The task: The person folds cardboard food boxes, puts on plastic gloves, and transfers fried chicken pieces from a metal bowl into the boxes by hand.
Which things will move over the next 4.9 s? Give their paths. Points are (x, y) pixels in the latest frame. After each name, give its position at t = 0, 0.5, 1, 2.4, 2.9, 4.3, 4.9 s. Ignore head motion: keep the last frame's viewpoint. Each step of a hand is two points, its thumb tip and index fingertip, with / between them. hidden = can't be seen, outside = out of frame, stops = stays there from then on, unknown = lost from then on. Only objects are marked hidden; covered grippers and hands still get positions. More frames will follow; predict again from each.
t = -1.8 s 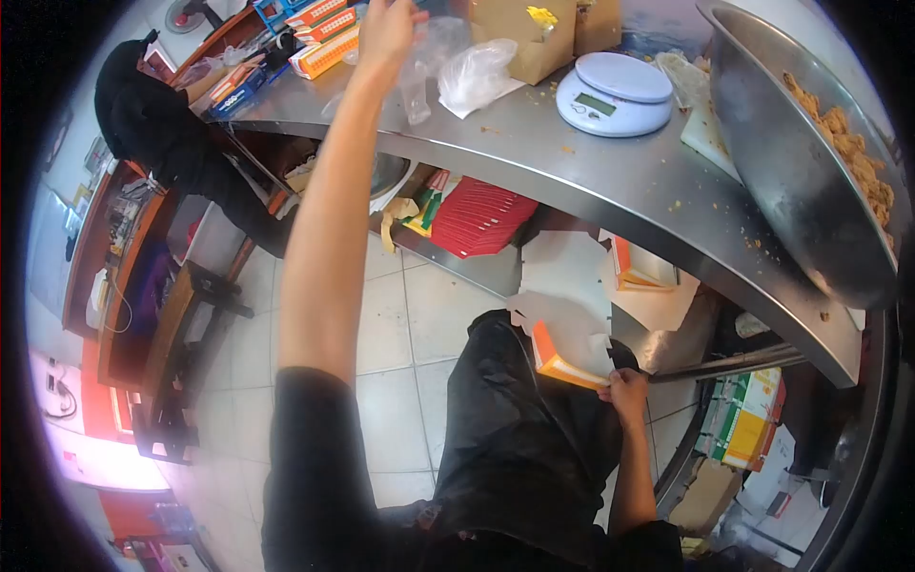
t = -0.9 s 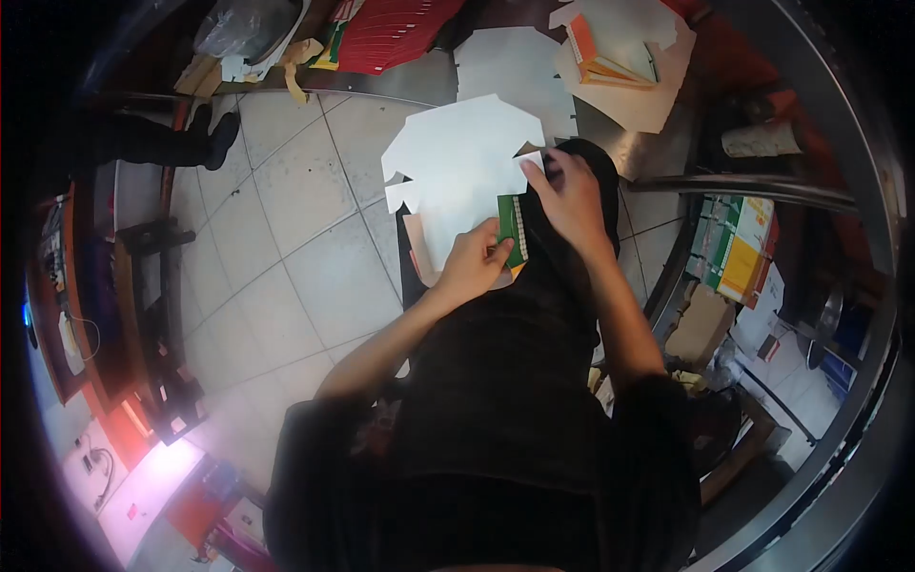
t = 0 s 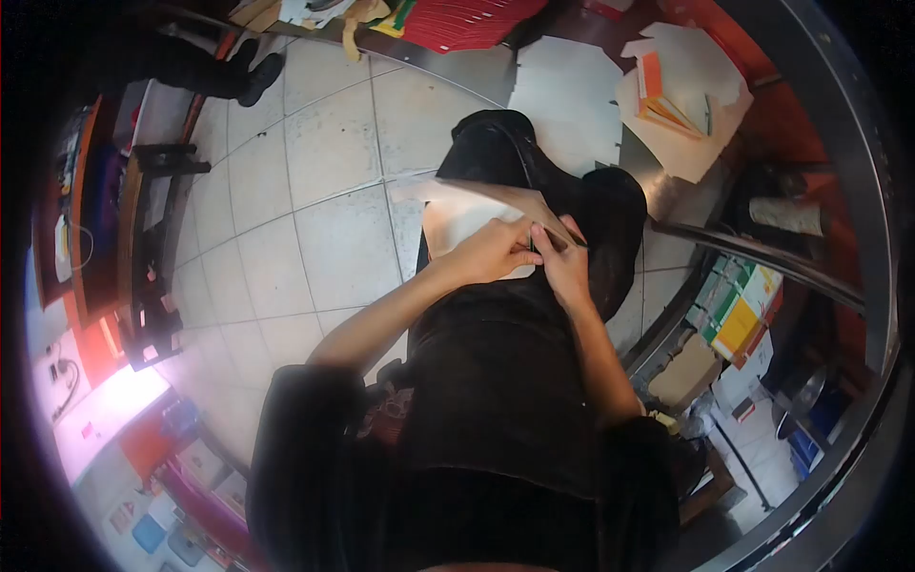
printed cardboard food box: (483, 222) (489, 188) (531, 192) (570, 178) (595, 140) (677, 90) hidden
left hand: (535, 258)/(531, 240) (511, 275)/(529, 254) (492, 222)/(473, 189) (557, 212)/(536, 140) (589, 171)/(550, 99) (576, 158)/(573, 162) (565, 126)/(567, 118)
right hand: (535, 225)/(541, 233) (529, 216)/(536, 228) (545, 211)/(555, 231) (612, 206)/(598, 200) (608, 197)/(609, 176) (634, 237)/(633, 234) (591, 147)/(585, 153)

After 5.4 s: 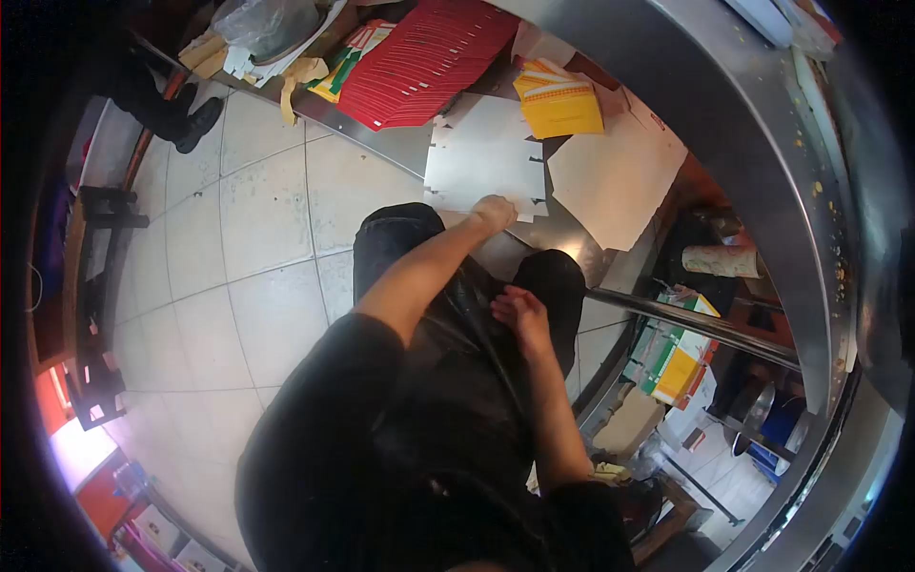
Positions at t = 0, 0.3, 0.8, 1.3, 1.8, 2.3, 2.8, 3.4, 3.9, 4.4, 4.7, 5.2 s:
printed cardboard food box: (483, 157) (489, 160) (502, 159) (502, 167) (530, 181) (556, 309) (609, 289) (611, 300) (598, 300) (575, 292) (602, 291) (594, 305)
left hand: (504, 217)/(500, 214) (487, 203)/(489, 201) (499, 205)/(506, 191) (509, 216)/(508, 206) (515, 228)/(516, 215) (557, 240)/(558, 241) (581, 303)/(588, 300) (573, 327)/(580, 311) (589, 314)/(588, 309) (562, 338)/(581, 316) (541, 247)/(516, 225) (556, 275)/(557, 272)
right hand: (517, 292)/(507, 288) (531, 202)/(523, 208) (522, 204)/(507, 197) (530, 209)/(511, 203) (542, 187)/(556, 178) (568, 299)/(580, 270) (579, 334)/(589, 311) (603, 292)/(613, 279) (595, 320)/(607, 315) (580, 326)/(600, 315) (609, 334)/(625, 325) (618, 310)/(632, 304)

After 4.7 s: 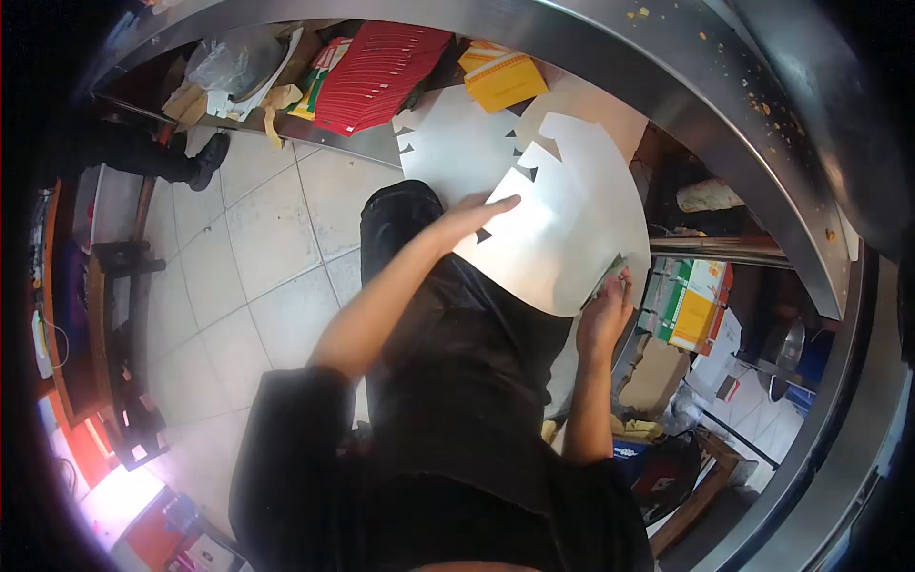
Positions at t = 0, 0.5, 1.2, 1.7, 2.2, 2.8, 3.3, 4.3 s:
printed cardboard food box: (560, 222) (556, 237) (519, 198) (555, 203) (539, 250) (511, 170) (590, 117) (622, 122)
printed cardboard food box: (453, 143) (453, 143) (453, 143) (453, 143) (453, 143) (453, 143) (453, 143) (466, 177)
left hand: (513, 203)/(490, 190) (535, 229)/(537, 227) (524, 224)/(539, 216) (530, 230)/(513, 211) (498, 252)/(494, 214) (528, 207)/(495, 134) (512, 213)/(499, 176) (494, 171)/(489, 182)
right hand: (600, 276)/(615, 266) (599, 249)/(614, 240) (527, 260)/(534, 250) (519, 192)/(537, 186) (539, 239)/(540, 229) (562, 225)/(564, 211) (600, 170)/(617, 165) (519, 172)/(501, 172)

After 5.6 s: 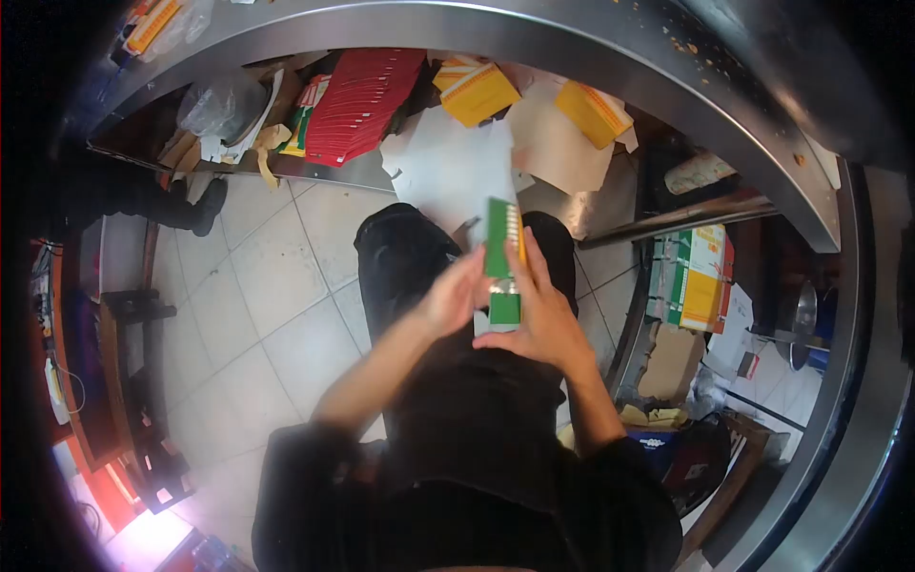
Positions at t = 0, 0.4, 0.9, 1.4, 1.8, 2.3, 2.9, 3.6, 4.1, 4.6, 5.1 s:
printed cardboard food box: (483, 236) (503, 267) (511, 227) (519, 210) (469, 270) (518, 232) (482, 230) (534, 196) (517, 203) (473, 176) (468, 206)
left hand: (489, 257)/(513, 239) (516, 231)/(524, 232) (527, 226)/(545, 234) (549, 276)/(553, 263) (531, 285)/(532, 264) (484, 236)/(453, 203) (499, 204)/(503, 201) (509, 189)/(501, 181) (494, 181)/(506, 193) (479, 181)/(457, 202) (475, 209)/(474, 206)
right hand: (491, 316)/(513, 241) (542, 284)/(538, 264) (554, 279)/(556, 258) (545, 224)/(549, 206) (528, 257)/(533, 246) (546, 266)/(564, 253) (514, 254)/(532, 251) (580, 214)/(593, 219) (562, 222)/(584, 222) (493, 281)/(478, 255) (463, 271)/(467, 262)

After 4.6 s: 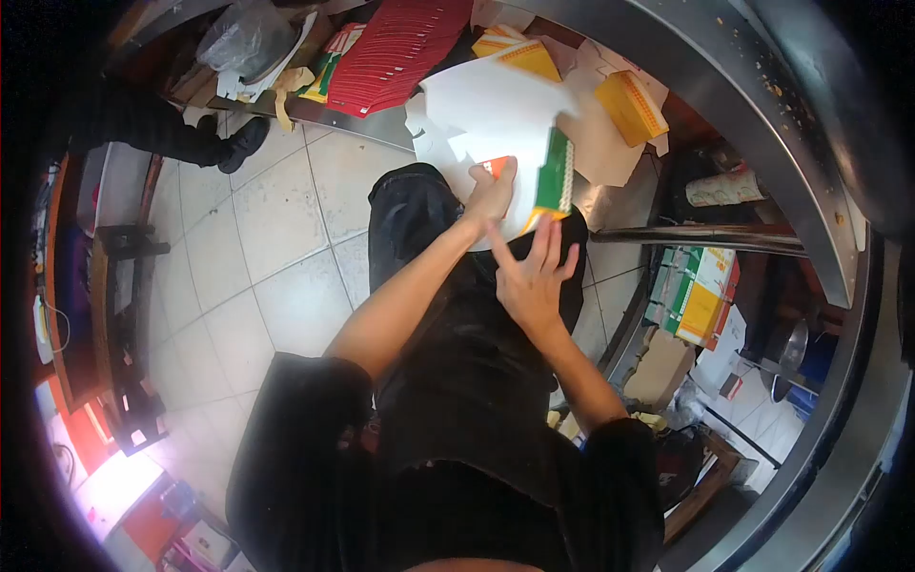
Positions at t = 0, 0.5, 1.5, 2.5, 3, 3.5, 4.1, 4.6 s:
printed cardboard food box: (508, 150) (499, 180) (495, 188) (513, 192) (543, 210) (541, 233) (531, 186) (360, 249)
left hand: (508, 156)/(480, 173) (500, 183)/(498, 180) (486, 220)/(487, 190) (501, 217)/(484, 213) (509, 235)/(489, 206) (505, 255)/(480, 190) (503, 281)/(441, 164) (273, 279)/(297, 241)
right hand: (508, 259)/(498, 231) (478, 244)/(484, 236) (496, 230)/(501, 236) (511, 232)/(519, 211) (522, 191)/(540, 183) (519, 229)/(523, 214) (501, 283)/(498, 255) (646, 100)/(664, 105)

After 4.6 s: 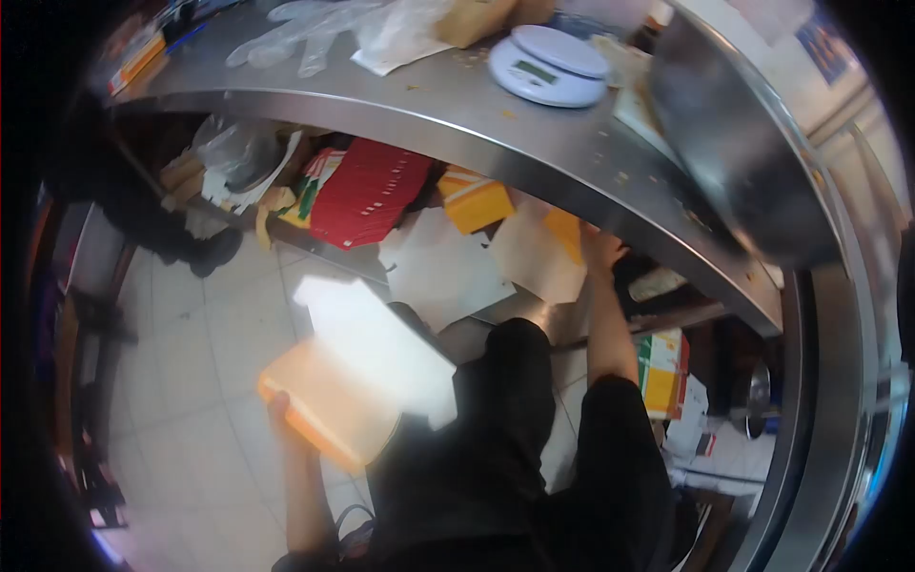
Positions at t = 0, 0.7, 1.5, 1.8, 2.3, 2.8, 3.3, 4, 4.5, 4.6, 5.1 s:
stack of folded cardboard boxes: (480, 202) (469, 199) (503, 330) (539, 344) (686, 400) hidden outside outside stops
printed cardboard food box: (357, 375) (356, 447) (225, 246) (212, 442) hidden hidden (177, 68) (217, 57) (197, 42) (188, 43) hidden
brown paper containers of food: (479, 17) (479, 17) (479, 17) (479, 17) (479, 17) (479, 17) (479, 17) (519, 22) outside outside outside
left hand: (278, 396)/(295, 363) (298, 478)/(308, 460) (122, 286)/(158, 250) (120, 465)/(148, 428) unknown
right hand: (587, 219)/(602, 220) (477, 195)/(490, 180) (507, 291)/(524, 275) (528, 292)/(547, 290) (628, 468)/(642, 452) unknown

